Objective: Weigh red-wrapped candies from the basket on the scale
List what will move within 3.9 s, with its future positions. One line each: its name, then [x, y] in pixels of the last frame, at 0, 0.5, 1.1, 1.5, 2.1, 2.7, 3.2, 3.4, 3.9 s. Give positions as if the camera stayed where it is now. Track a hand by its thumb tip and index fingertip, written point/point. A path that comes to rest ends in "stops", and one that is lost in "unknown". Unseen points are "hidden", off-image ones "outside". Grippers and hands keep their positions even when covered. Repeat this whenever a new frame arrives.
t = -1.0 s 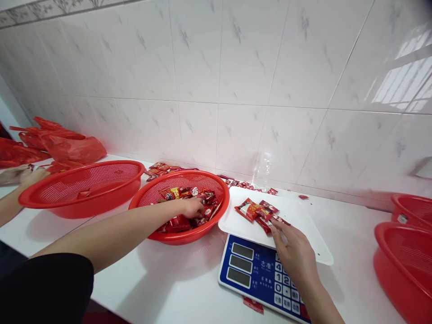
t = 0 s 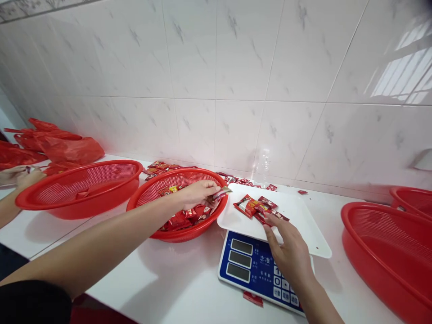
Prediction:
pink and gold wrapped candy: [221, 193] [256, 226] [239, 215] [249, 212] [251, 219] [251, 219] [251, 219] [251, 219] hidden
bunch of dark red wrapped candies: [273, 217] [273, 217] [273, 217] [273, 217] [265, 212] [306, 212] [355, 244] [390, 266] [390, 266]
left hand: [222, 190]/[217, 196] [247, 216]/[254, 229] [239, 220]/[242, 218] [243, 227]/[242, 209] [244, 242]/[251, 229] [244, 243]/[251, 234] [244, 246]/[252, 238] [244, 246]/[252, 239] [245, 247]/[253, 243]
right hand: [267, 229]/[267, 216] [259, 236]/[253, 236] [266, 229]/[261, 226] [264, 220]/[263, 210] [267, 218]/[267, 205] [316, 216]/[316, 207] [343, 235]/[351, 217] [264, 231]/[267, 203] [246, 211]/[246, 198]

